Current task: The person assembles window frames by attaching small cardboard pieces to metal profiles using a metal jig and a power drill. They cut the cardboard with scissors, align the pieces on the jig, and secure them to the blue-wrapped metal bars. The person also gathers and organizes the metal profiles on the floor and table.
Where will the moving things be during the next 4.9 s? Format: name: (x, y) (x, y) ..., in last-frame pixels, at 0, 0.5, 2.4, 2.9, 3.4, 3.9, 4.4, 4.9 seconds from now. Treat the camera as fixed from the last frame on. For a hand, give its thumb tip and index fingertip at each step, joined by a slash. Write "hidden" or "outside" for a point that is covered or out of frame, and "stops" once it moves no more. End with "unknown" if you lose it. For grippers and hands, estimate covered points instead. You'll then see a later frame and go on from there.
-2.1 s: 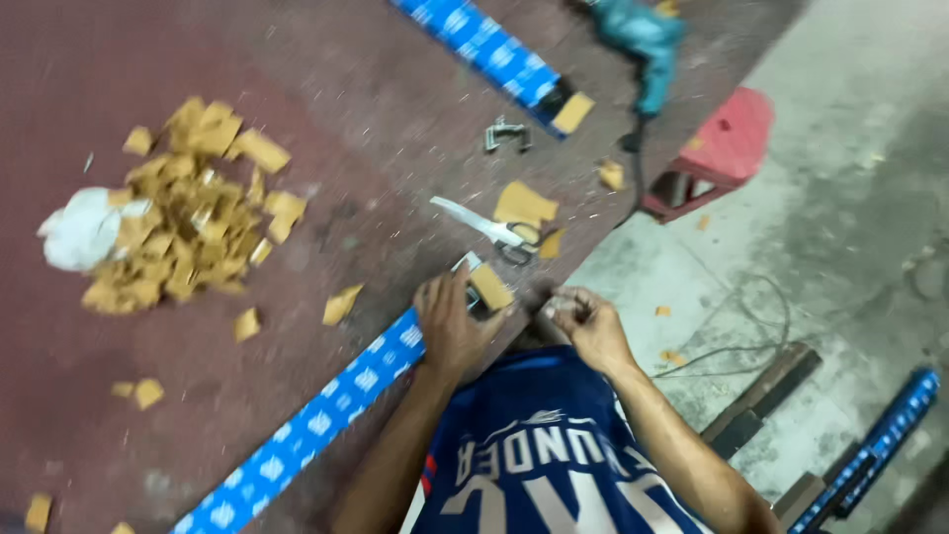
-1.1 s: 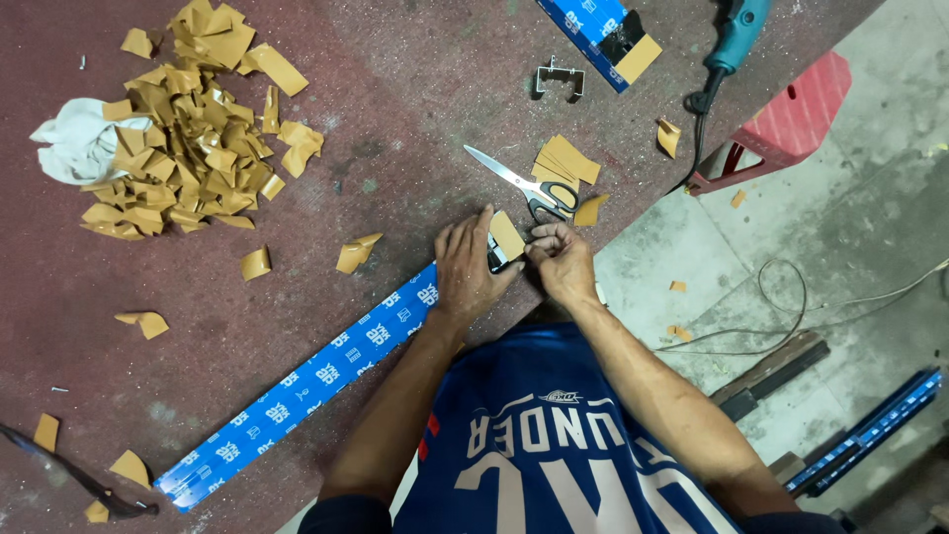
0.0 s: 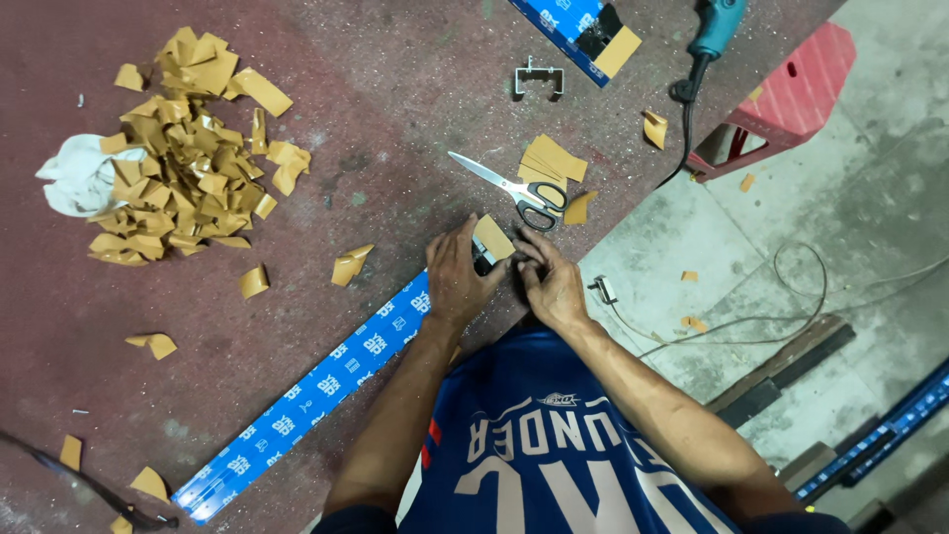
small tan adhesive pad: (494, 237) (493, 238) hidden hidden hidden (515, 261) (521, 264) (537, 276)
left hand: (504, 260)/(473, 215) (505, 260)/(484, 232) unknown
right hand: (522, 268)/(518, 227) (523, 269)/(517, 228) (550, 293)/(552, 260) (547, 292)/(557, 272) (544, 287)/(558, 290) (545, 276)/(574, 269) (549, 272)/(583, 272) (545, 279)/(580, 273)

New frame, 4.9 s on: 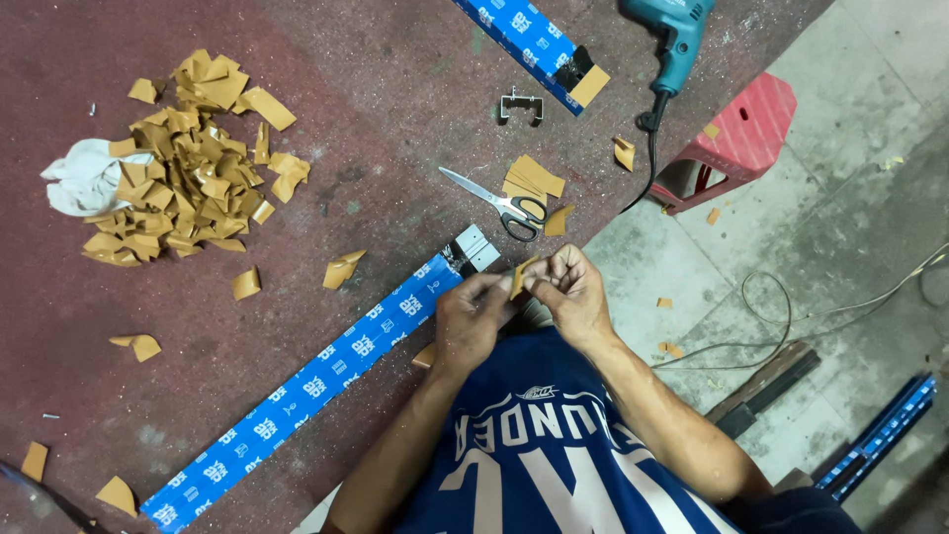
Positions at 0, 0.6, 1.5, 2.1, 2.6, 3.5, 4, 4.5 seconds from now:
small tan adhesive pad: (519, 277) (469, 281) (489, 258) (480, 245) stops
left hand: (511, 283)/(509, 280) (455, 285)/(458, 284) (504, 282)/(477, 221) (497, 267)/(459, 218) stops
right hand: (526, 281)/(558, 275) (543, 297)/(550, 289) (500, 250)/(506, 234) (511, 246)/(514, 232) (510, 269)/(507, 235) (510, 273)/(504, 237) (509, 273)/(504, 236) (491, 260)/(499, 237)

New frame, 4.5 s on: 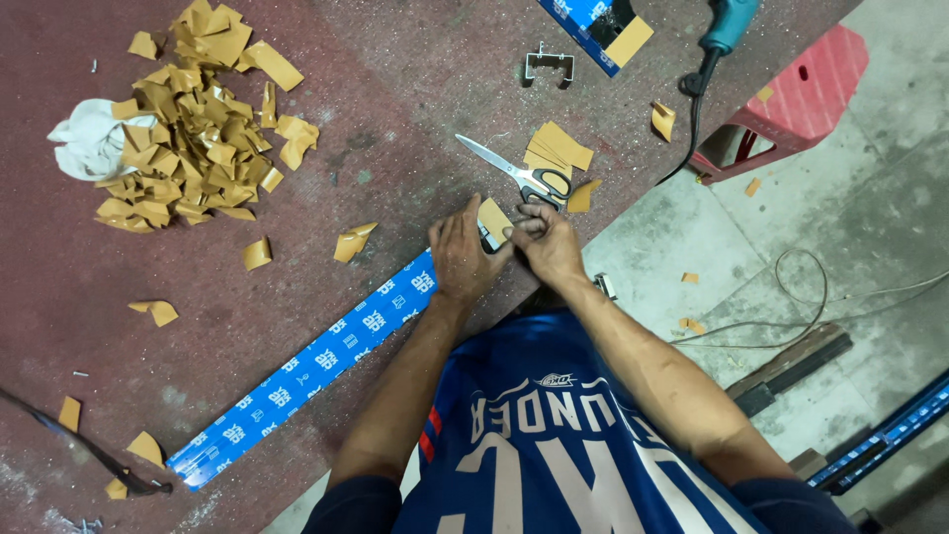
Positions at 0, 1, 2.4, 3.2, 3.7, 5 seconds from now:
long blue-wrapped metal profile: (337, 349) (330, 357) (353, 398) (303, 343) (368, 336) (357, 335)
black-handled scissors: (519, 175) (519, 175) (519, 175) (522, 173) (544, 151) (505, 214)
small tan adhesive pad: (494, 221) (488, 223) (522, 280) outside (236, 497) (209, 490)
left hand: (510, 239)/(476, 196) (502, 248)/(471, 195) (263, 420)/(278, 410) (354, 343)/(308, 290) (414, 326)/(373, 281) (416, 287)/(409, 244)
right hand: (508, 233)/(518, 208) (487, 209)/(506, 201) (550, 284)/(541, 226) (544, 192)/(541, 161) (547, 173)/(547, 159) (516, 224)/(516, 216)

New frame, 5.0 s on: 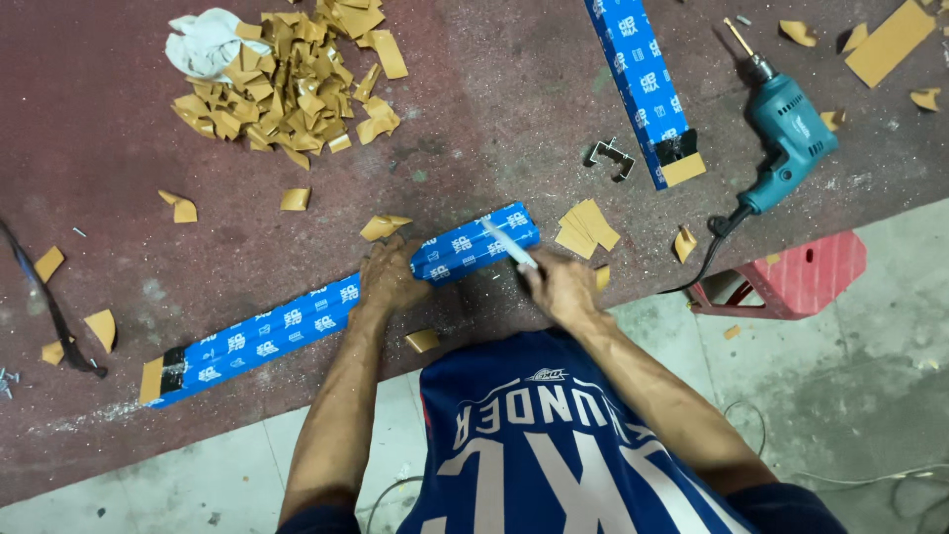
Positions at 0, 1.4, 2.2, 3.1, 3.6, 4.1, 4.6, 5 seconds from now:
long blue-wrapped metal profile: (344, 301) (347, 317) (340, 309) (356, 305) (353, 312) (363, 302) (352, 307) (347, 308)
black-handled scissors: (519, 254) (573, 214) (571, 215) (579, 216) (632, 199) stops
small tan adhesive pad: (151, 380) (159, 399) (160, 390) stops
small tan adhesive pad: hidden hidden hidden hidden (586, 251) (565, 241) (522, 237) (522, 237)
left hand: (416, 282)/(426, 242) (424, 302)/(426, 256) (423, 299)/(425, 254) (519, 273)/(507, 216) (503, 281)/(490, 226) (540, 274)/(514, 223) (527, 266)/(509, 208) (524, 262)/(508, 210)
right hand: (525, 267)/(528, 260) (574, 222)/(573, 215) (520, 232)/(515, 212) (572, 256)/(593, 216) (622, 234)/(632, 210) (567, 243)/(569, 228) (530, 241)/(536, 230) (539, 243)/(543, 230)

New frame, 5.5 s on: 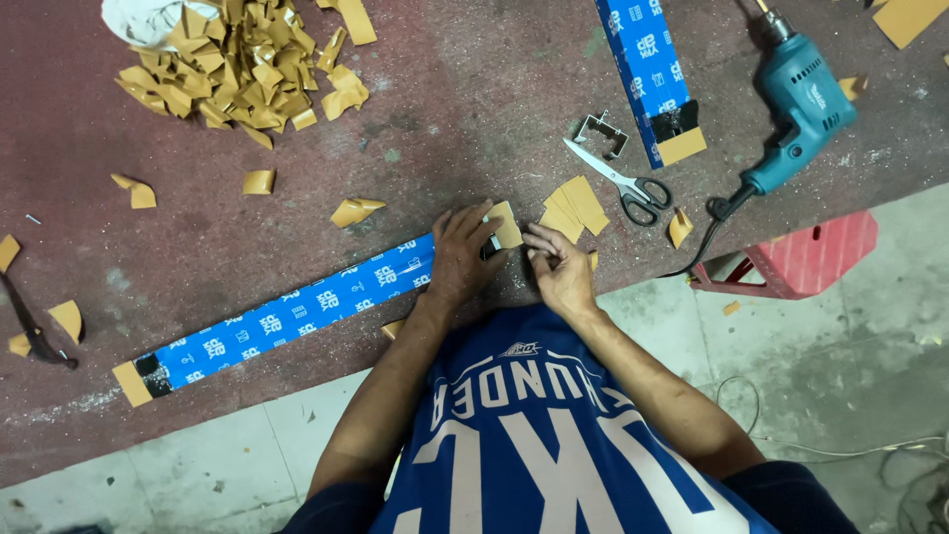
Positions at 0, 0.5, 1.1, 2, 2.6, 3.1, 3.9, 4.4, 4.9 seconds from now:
small tan adhesive pad: (504, 224) (505, 223) (505, 226) (520, 235) (520, 238) (536, 249) (520, 257) (491, 250) (500, 262)
curled tan backing paper: hidden hidden hidden hidden hidden hidden (541, 255) (512, 250) (523, 265)
left hand: (506, 252)/(501, 221) (506, 252)/(502, 223) (505, 252)/(503, 222) (535, 266)/(526, 237) unknown
right hand: (530, 254)/(528, 224) (529, 257)/(529, 225) (527, 258)/(528, 226) (540, 255)/(550, 223) (542, 257)/(557, 238) (543, 256)/(570, 243) (555, 260)/(581, 246) (574, 258)/(584, 234) (548, 262)/(553, 235)

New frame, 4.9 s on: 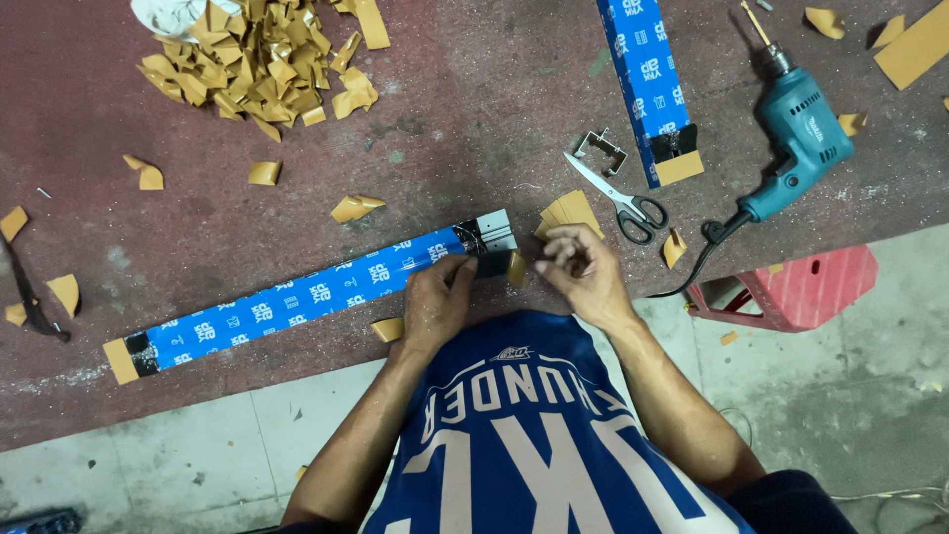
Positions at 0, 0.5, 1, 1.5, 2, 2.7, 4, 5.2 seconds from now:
small tan adhesive pad: (494, 264) (491, 262) (519, 264) (514, 242) (502, 235) stops
curled tan backing paper: (516, 268) (553, 279) hidden hidden hidden hidden hidden hidden
left hand: (472, 264)/(479, 262) (464, 265)/(472, 264) (510, 278)/(512, 274) (510, 283)/(494, 205) (501, 264)/(483, 198) (498, 259)/(484, 198) (500, 256)/(480, 196) (506, 271)/(474, 202)
right hand: (541, 268)/(548, 241) (552, 270)/(552, 249) (535, 256)/(549, 247) (530, 230)/(538, 207) (513, 223)/(522, 204) (514, 223)/(523, 210) (508, 250)/(516, 226) (500, 226)/(513, 224)

